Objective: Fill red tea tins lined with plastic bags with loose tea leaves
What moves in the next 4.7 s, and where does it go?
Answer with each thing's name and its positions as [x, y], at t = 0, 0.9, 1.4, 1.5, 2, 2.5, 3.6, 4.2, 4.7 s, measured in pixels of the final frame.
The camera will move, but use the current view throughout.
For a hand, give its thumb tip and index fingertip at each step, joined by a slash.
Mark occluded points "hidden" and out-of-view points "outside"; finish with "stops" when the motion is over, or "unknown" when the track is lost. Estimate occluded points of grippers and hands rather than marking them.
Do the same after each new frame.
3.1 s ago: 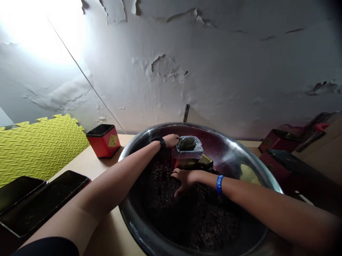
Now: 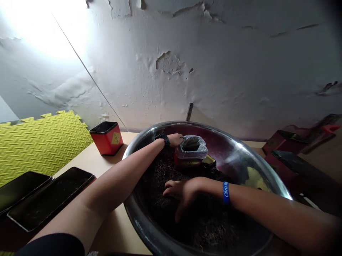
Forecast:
clear plastic liner bag: [192, 147] [193, 143] [194, 140] [193, 146] [193, 147] [191, 151] [193, 146] [189, 148] [192, 146]
right hand: [183, 219]/[163, 194] [191, 147]/[184, 138] [184, 154]/[179, 152] [183, 183]/[172, 173] [188, 206]/[179, 203] [189, 141]/[184, 137] [192, 224]/[175, 212] [191, 149]/[186, 143] [210, 191]/[207, 177]

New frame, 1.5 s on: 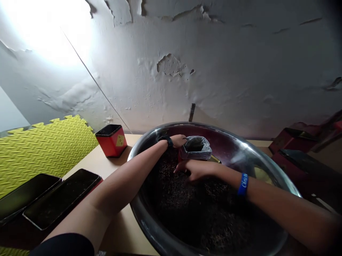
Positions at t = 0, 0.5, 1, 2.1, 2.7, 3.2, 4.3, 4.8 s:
right hand: [187, 184]/[176, 174] [193, 208]/[184, 205] [192, 142]/[187, 138] [198, 226]/[181, 214] [194, 150]/[189, 144] [215, 192]/[212, 178] [209, 139]/[207, 140] [207, 203]/[198, 194]

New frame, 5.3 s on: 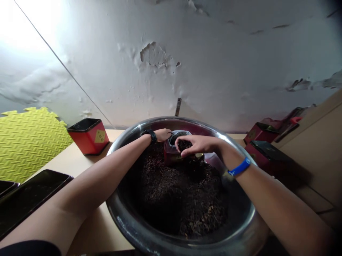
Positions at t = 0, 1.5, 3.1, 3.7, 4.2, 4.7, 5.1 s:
right hand: [184, 156]/[177, 149] [178, 138]/[171, 136] [167, 191]/[158, 188] [182, 136]/[174, 136] [175, 221]/[161, 211] [177, 139]/[172, 136] [174, 148]/[171, 149]

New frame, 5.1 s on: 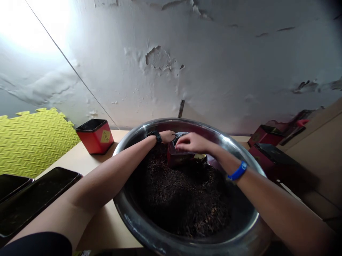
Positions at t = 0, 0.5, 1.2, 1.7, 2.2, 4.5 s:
right hand: [178, 149]/[175, 150] [177, 232]/[161, 223] [184, 139]/[176, 139] [175, 223]/[158, 214] [178, 143]/[172, 140] [194, 141]/[183, 141]

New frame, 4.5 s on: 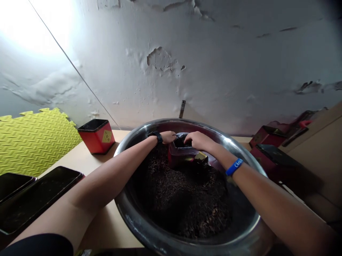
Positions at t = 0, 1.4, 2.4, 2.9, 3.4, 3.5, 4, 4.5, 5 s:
right hand: [195, 142]/[184, 141] [184, 141]/[178, 140] [184, 152]/[176, 156] [183, 222]/[175, 219] [180, 138]/[174, 135] [185, 138]/[176, 136] [189, 142]/[177, 140] [192, 142]/[181, 141] [185, 145]/[178, 147]

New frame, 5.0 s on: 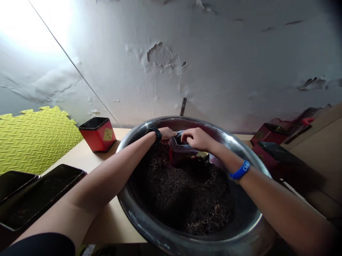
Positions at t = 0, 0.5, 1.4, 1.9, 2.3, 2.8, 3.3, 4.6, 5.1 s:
clear plastic liner bag: [182, 144] [186, 141] [183, 143] [185, 142] [186, 137] [186, 134] [185, 136] [187, 137] [189, 142]
left hand: [178, 133]/[174, 141] [178, 134]/[172, 141] [178, 135]/[174, 140] [178, 136]/[177, 137] [178, 130]/[181, 127] [175, 122]/[178, 122] [182, 131]/[184, 130] [186, 134]/[187, 133] [182, 138]/[190, 139]
right hand: [187, 142]/[179, 145] [195, 221]/[177, 217] [193, 138]/[182, 135] [197, 135]/[189, 134] [193, 138]/[199, 140] [202, 128]/[199, 128] [194, 141]/[194, 143] [188, 132]/[187, 134] [201, 132]/[201, 136]

